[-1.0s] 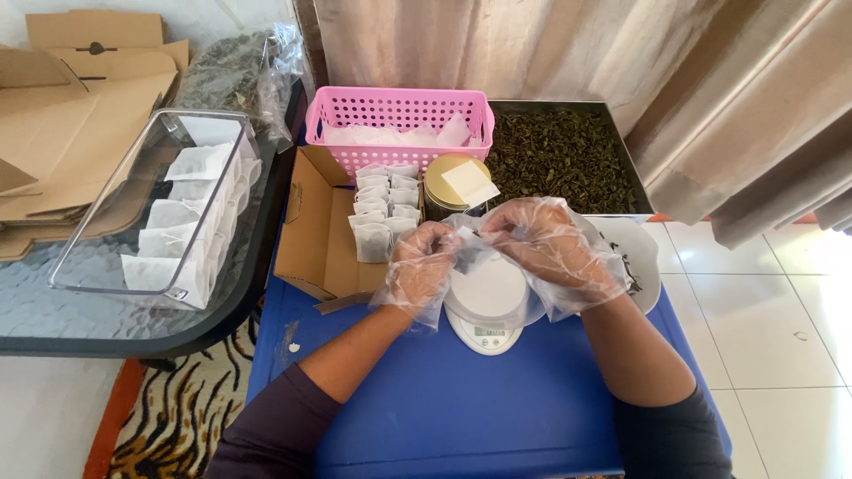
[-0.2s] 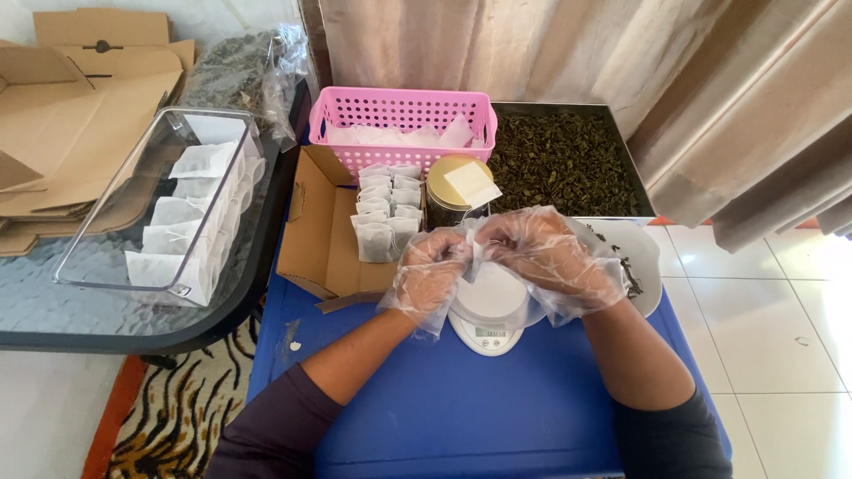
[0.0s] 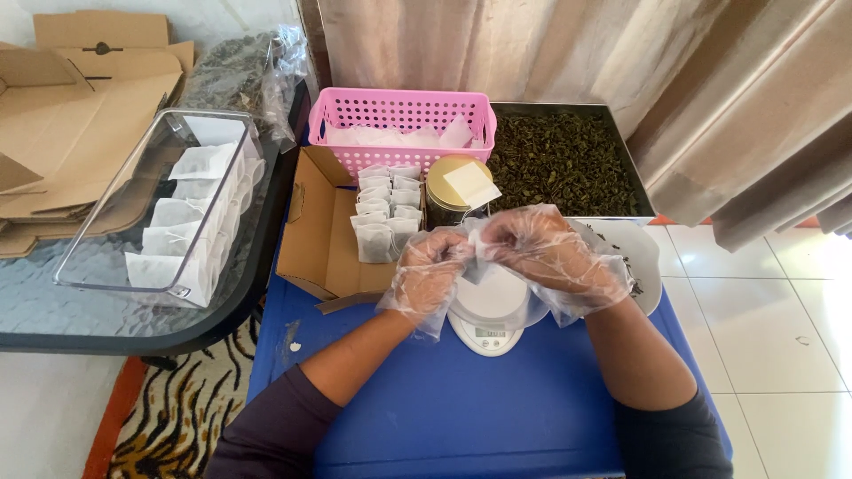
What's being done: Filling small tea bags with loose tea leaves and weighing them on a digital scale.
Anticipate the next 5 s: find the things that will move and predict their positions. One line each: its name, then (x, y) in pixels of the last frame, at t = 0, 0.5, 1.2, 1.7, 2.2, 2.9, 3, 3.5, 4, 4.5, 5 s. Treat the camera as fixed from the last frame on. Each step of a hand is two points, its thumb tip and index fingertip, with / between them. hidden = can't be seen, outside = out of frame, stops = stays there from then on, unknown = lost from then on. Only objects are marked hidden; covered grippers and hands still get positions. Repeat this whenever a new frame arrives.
left hand: (478, 248)/(477, 248) (477, 249)/(474, 248) (461, 253)/(459, 259) (460, 242)/(456, 245) (465, 243)/(459, 247) (468, 241)/(467, 244) (466, 240)/(467, 242) (480, 249)/(469, 233) (468, 249)/(468, 248) (467, 242)/(466, 240) (461, 235)/(462, 235)
right hand: (476, 239)/(482, 235) (486, 243)/(486, 242) (529, 225)/(518, 223) (536, 172)/(541, 170) (540, 173)/(542, 175) (508, 223)/(502, 227) (508, 222)/(506, 228) (499, 244)/(494, 240) (501, 244)/(491, 244) (546, 208)/(534, 209) (529, 174)/(521, 174)

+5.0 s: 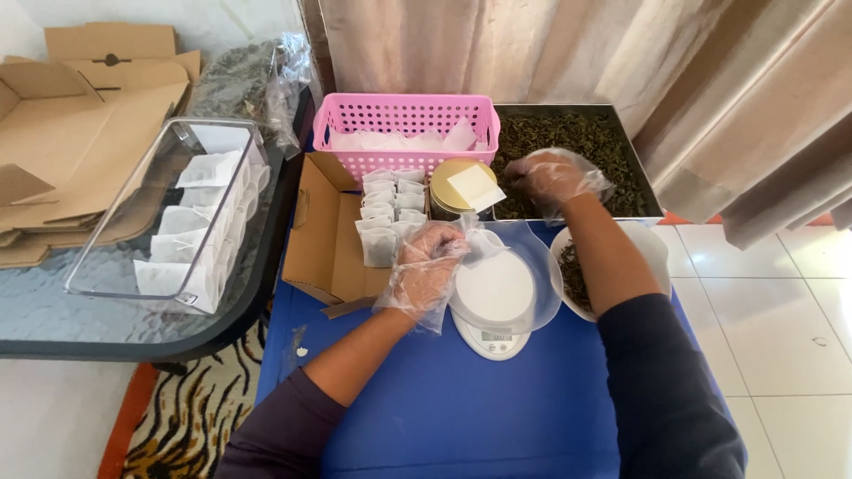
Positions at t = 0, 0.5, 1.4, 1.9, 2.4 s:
left hand: (463, 238)/(464, 238) (467, 240)/(466, 241) (475, 252)/(474, 251) (470, 246)/(471, 248) (460, 243)/(462, 240)
right hand: (531, 176)/(523, 176) (539, 177)/(540, 175) (514, 252)/(510, 252) (507, 231)/(498, 231) (531, 192)/(523, 202)

